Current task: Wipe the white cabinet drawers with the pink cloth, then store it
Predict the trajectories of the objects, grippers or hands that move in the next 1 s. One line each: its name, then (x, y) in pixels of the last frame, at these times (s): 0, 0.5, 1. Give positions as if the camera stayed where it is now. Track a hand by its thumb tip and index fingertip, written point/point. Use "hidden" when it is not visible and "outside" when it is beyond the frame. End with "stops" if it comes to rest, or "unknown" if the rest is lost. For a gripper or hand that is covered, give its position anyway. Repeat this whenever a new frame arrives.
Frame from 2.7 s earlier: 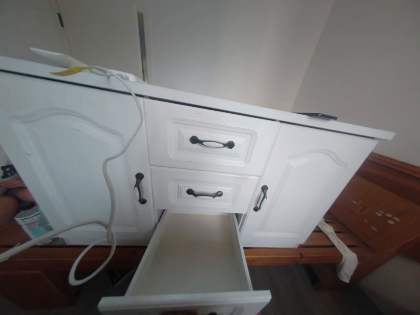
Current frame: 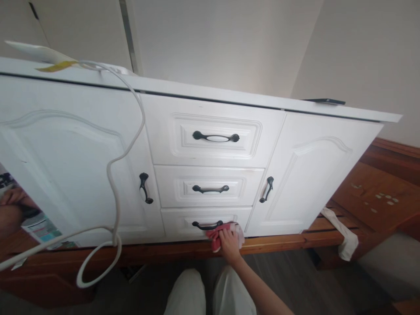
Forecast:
pink cloth: (224, 234) (235, 213) (235, 296)
right hand: (222, 239)/(219, 236) (233, 216)/(232, 217) (246, 304)/(247, 303)

